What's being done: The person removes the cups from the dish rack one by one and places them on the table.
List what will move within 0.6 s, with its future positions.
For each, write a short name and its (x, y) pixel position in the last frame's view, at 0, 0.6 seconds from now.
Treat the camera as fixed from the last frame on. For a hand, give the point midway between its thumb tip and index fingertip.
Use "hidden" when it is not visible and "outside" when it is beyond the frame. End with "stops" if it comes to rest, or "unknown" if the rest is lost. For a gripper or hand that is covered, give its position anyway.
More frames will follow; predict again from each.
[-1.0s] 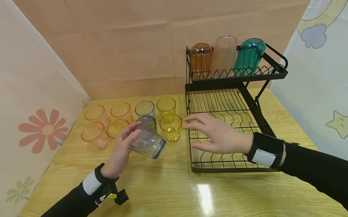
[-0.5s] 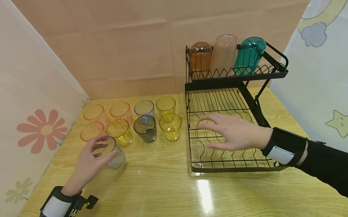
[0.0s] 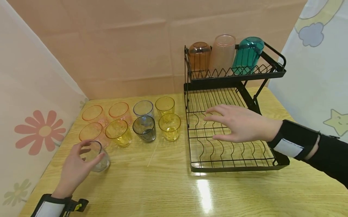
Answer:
right hand: (211, 128) (214, 116)

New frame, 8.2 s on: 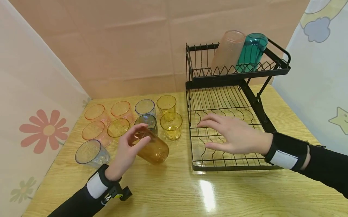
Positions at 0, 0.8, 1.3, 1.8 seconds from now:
amber brown cup: (151, 146) (125, 153) stops
left hand: (150, 133) (130, 144) (128, 144) (127, 144)
right hand: (205, 136) (230, 115) (249, 97) (262, 79)

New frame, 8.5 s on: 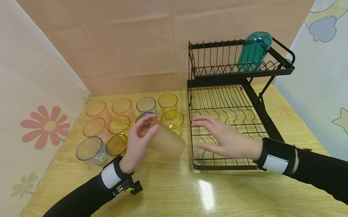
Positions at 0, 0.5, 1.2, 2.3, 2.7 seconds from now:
frosted pale pink cup: (164, 139) (149, 153) (147, 146) (144, 144) (144, 144)
left hand: (159, 122) (161, 145) (158, 141) (154, 108) (171, 96)
right hand: (198, 136) (212, 138) (240, 110) (282, 67) (272, 48)

